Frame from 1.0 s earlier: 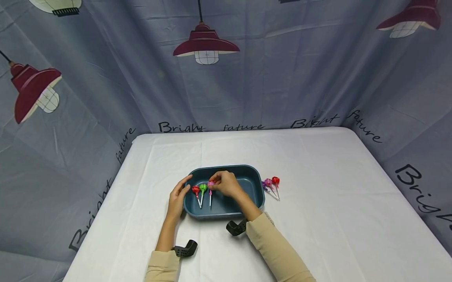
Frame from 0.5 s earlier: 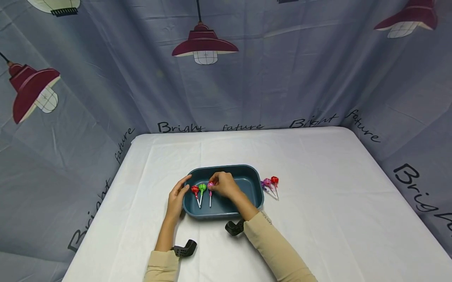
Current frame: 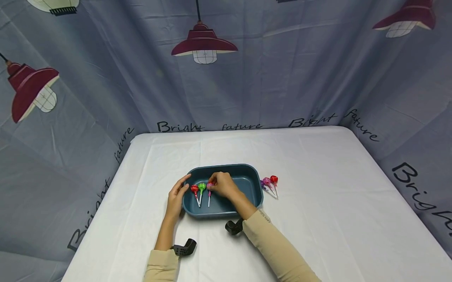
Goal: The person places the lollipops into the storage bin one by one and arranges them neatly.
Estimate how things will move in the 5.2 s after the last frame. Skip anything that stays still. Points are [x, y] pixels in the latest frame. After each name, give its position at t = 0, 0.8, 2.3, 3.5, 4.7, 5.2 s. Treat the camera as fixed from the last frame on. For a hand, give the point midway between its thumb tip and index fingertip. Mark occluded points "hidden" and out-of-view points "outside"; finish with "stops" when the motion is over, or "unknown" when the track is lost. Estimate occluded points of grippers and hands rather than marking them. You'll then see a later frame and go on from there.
right hand: [214, 185] [213, 185] [228, 180] [280, 175] [280, 179] [281, 181]

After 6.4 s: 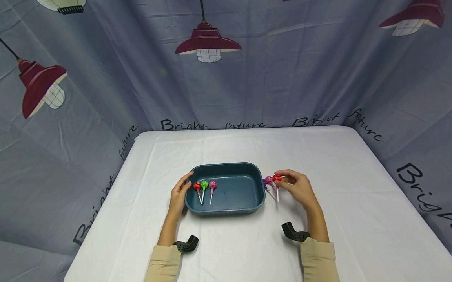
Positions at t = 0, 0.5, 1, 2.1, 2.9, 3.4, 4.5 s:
red lollipop: [277, 182] [267, 177] [249, 175] [223, 181] [221, 182] [220, 185] [219, 186]
right hand: [281, 178] [271, 173] [253, 170] [227, 177] [226, 179] stops

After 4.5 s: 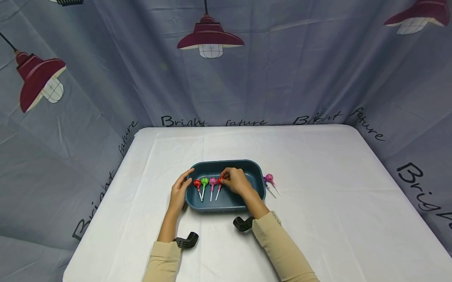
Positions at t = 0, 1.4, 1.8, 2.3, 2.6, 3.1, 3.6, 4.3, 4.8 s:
pink lollipop: [270, 180] [270, 180] [270, 180] [270, 180] [270, 180] [274, 182] [274, 179] [257, 176] [242, 179]
right hand: [226, 179] [265, 163] [283, 164] [274, 176] [274, 177] [277, 179] [277, 176] [262, 174] [247, 177]

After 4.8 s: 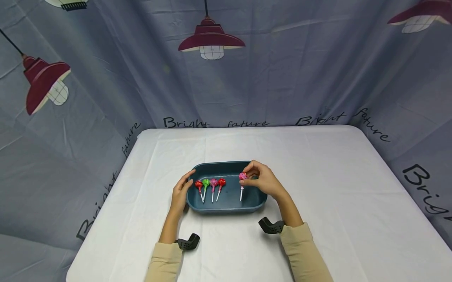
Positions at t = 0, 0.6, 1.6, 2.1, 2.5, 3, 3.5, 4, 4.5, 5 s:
pink lollipop: [243, 180] [236, 184] [233, 188] [230, 184] [230, 184] [229, 185] [230, 185] [237, 187] stops
right hand: [248, 178] [240, 181] [239, 185] [234, 181] [234, 181] [234, 182] [234, 182] [235, 181] [243, 173] [263, 163]

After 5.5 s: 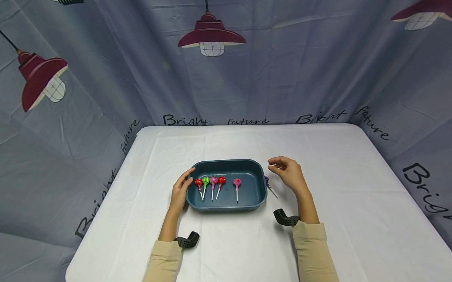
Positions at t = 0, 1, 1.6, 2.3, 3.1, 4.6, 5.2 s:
purple lollipop: [267, 183] [267, 182] [272, 181] [277, 171] [250, 173] [243, 177] [244, 180]
right hand: [274, 164] [271, 180] [276, 179] [280, 168] [255, 170] [248, 173] [250, 175]

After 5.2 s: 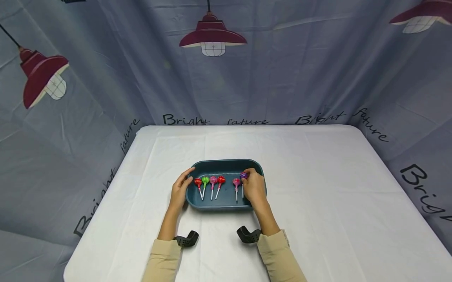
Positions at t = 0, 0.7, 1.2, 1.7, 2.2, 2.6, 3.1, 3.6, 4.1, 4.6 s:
right hand: [250, 175] [248, 178] [250, 178] [248, 180] [249, 179] [248, 179] [245, 180] stops

